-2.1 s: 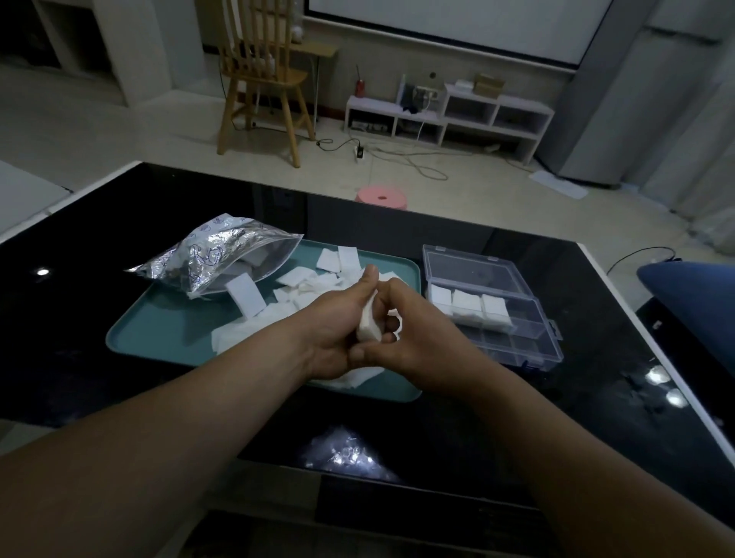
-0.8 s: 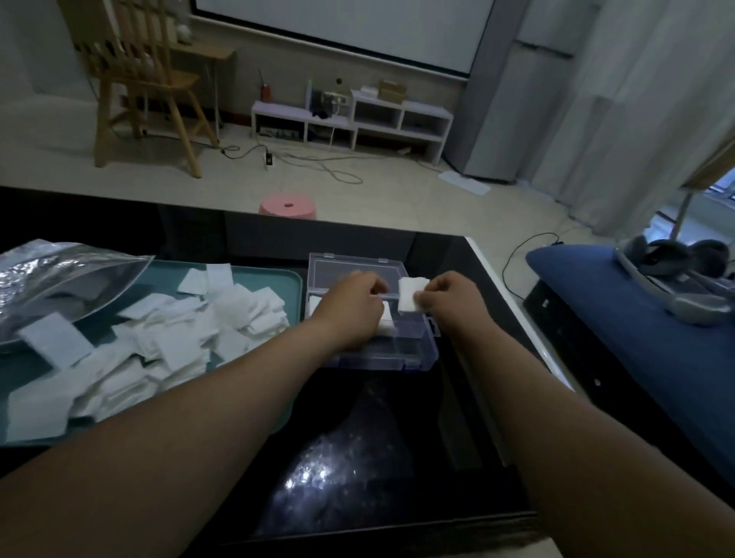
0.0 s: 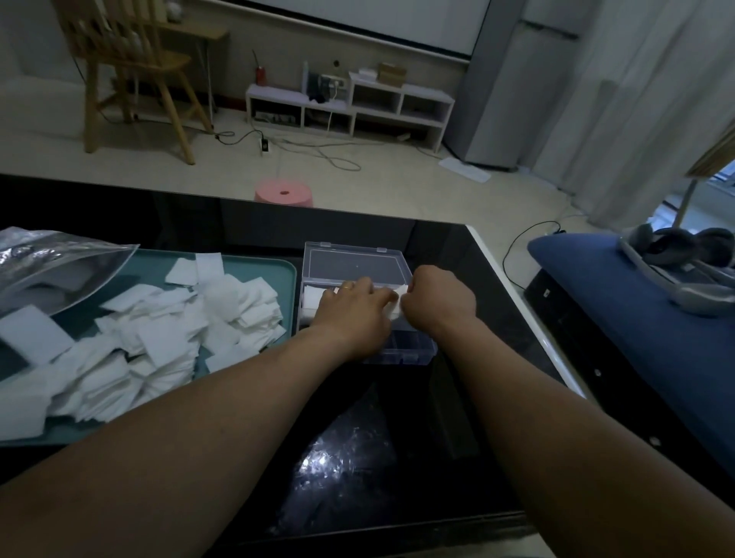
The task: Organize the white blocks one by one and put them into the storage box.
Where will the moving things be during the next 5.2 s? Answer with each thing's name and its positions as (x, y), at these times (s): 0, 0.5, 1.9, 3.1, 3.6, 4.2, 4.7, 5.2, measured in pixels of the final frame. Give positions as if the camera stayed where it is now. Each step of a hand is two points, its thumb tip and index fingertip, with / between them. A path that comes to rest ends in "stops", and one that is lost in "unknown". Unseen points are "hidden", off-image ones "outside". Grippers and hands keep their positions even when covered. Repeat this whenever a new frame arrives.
stack of white pads: hidden hidden hidden (232, 285) (233, 297) (239, 300) (237, 313) (220, 316)
left hand: (389, 313)/(394, 289) (396, 312)/(393, 297) (151, 279)/(165, 263) (232, 296)/(242, 293) (220, 284)/(240, 292) (203, 291)/(222, 283) (221, 286)/(247, 297) (211, 260)/(255, 287)
right hand: (410, 293)/(415, 289) (405, 296)/(405, 301) (217, 286)/(252, 270) (240, 294)/(240, 292) (228, 305)/(234, 300) (244, 291)/(236, 303) (242, 289)/(248, 306) (232, 301)/(228, 306)

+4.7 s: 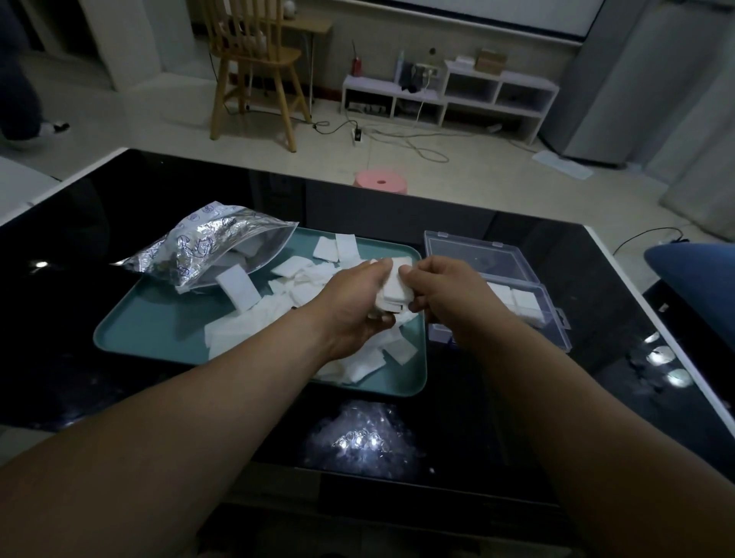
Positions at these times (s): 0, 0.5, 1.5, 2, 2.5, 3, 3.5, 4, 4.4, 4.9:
stack of white pads: (394, 289) (385, 289) (368, 293) (343, 291) (351, 294) (367, 307) (368, 317) (395, 326) (406, 304) (421, 303)
left hand: (387, 264)/(399, 276) (386, 240)/(415, 268) (380, 250)/(391, 272) (359, 268)/(355, 269) (366, 260)/(367, 268) (384, 253)/(408, 281) (375, 259)/(405, 289) (397, 278)/(431, 309) (398, 290)/(427, 292) (415, 297)/(429, 293)
right hand: (401, 268)/(403, 284) (395, 278)/(392, 281) (359, 313)/(383, 286) (398, 281)/(404, 273) (413, 248)/(412, 261) (356, 329)/(379, 307) (355, 344)/(380, 311) (378, 359)/(405, 317) (402, 316)/(415, 307) (424, 293)/(431, 294)

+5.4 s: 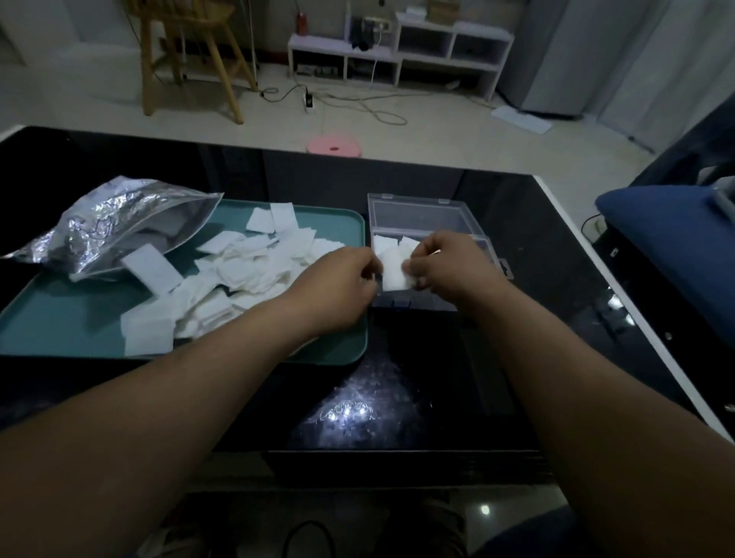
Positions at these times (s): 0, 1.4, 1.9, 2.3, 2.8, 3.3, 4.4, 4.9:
stack of white pads: (396, 269) hidden (375, 284) stops
stack of white pads: hidden hidden hidden (203, 284) (190, 295) (181, 271) (237, 238) (255, 262)
left hand: (368, 279)/(378, 271) (271, 269)/(280, 258) (200, 309)/(195, 269) (189, 315)/(199, 281) (185, 342)/(193, 293) (153, 272)/(164, 275) (192, 244)/(194, 213) (231, 246)/(230, 254)
right hand: (405, 268)/(413, 273) (305, 259)/(302, 262) (235, 293)/(240, 266) (239, 277)/(257, 271) (207, 302)/(182, 267) (193, 260)/(201, 265) (264, 249)/(260, 250) (248, 267)/(236, 261)

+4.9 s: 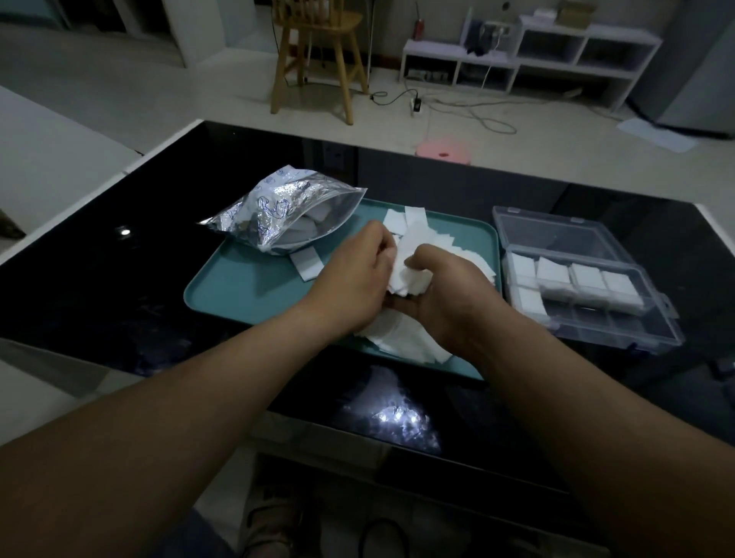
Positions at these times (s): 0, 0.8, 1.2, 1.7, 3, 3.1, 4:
stack of white pads: (411, 263) (407, 248) (404, 238) (405, 255) (391, 267) (393, 265) (374, 268)
left hand: (393, 246)/(390, 253) (389, 249)/(400, 226) (414, 252)/(399, 213) (409, 266)/(406, 220) (398, 254)/(409, 241) (412, 263)/(416, 247) (391, 248)/(402, 255)
right hand: (404, 268)/(390, 260) (405, 247)/(392, 246) (407, 241)/(387, 245) (411, 252)/(392, 255) (396, 249)/(399, 284) (401, 257)/(397, 284) (371, 292)/(387, 265)

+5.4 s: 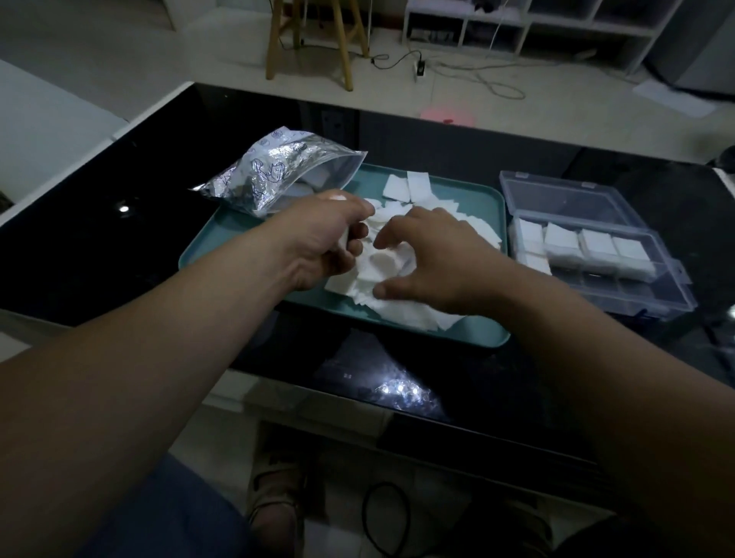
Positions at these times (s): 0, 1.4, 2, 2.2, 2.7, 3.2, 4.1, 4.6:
stack of white pads: (343, 234) (376, 243) (387, 233) (384, 242) (346, 218) (357, 232) (471, 245) (459, 254)
left hand: (371, 210)/(370, 208) (395, 185)/(420, 220) (391, 192)/(431, 218) (397, 194)/(423, 216) (366, 196)/(371, 199) (378, 210)/(385, 213) (486, 255)/(484, 227) (476, 218)/(482, 238)
right hand: (375, 290)/(379, 247) (371, 273)/(398, 243) (384, 273)/(405, 236) (379, 271)/(405, 240) (450, 259)/(445, 252) (457, 283)/(455, 278) (511, 234)/(507, 258) (468, 274)/(478, 248)

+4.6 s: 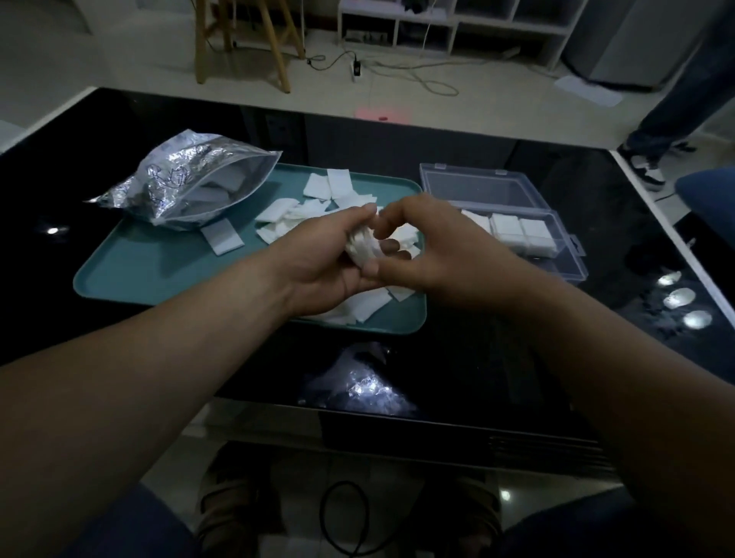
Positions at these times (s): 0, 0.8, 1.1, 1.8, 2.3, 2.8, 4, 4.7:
stack of white pads: (364, 246) (431, 224) (469, 218) (483, 255) (486, 261) hidden (467, 255) (467, 255)
stack of white pads: hidden hidden hidden hidden hidden hidden (305, 250) (292, 226)
left hand: (377, 209)/(391, 229) (430, 212)/(454, 204) (469, 216)/(477, 192) (465, 241)/(474, 242) (480, 254)/(479, 254) (348, 223)/(363, 212) (324, 262)/(300, 237) (291, 236)/(303, 221)
right hand: (368, 264)/(379, 238) (427, 206)/(442, 213) (474, 214)/(479, 209) (487, 261)/(494, 255) (490, 259)/(489, 259) (401, 230)/(404, 234) (340, 221)/(324, 233) (337, 226)/(330, 228)

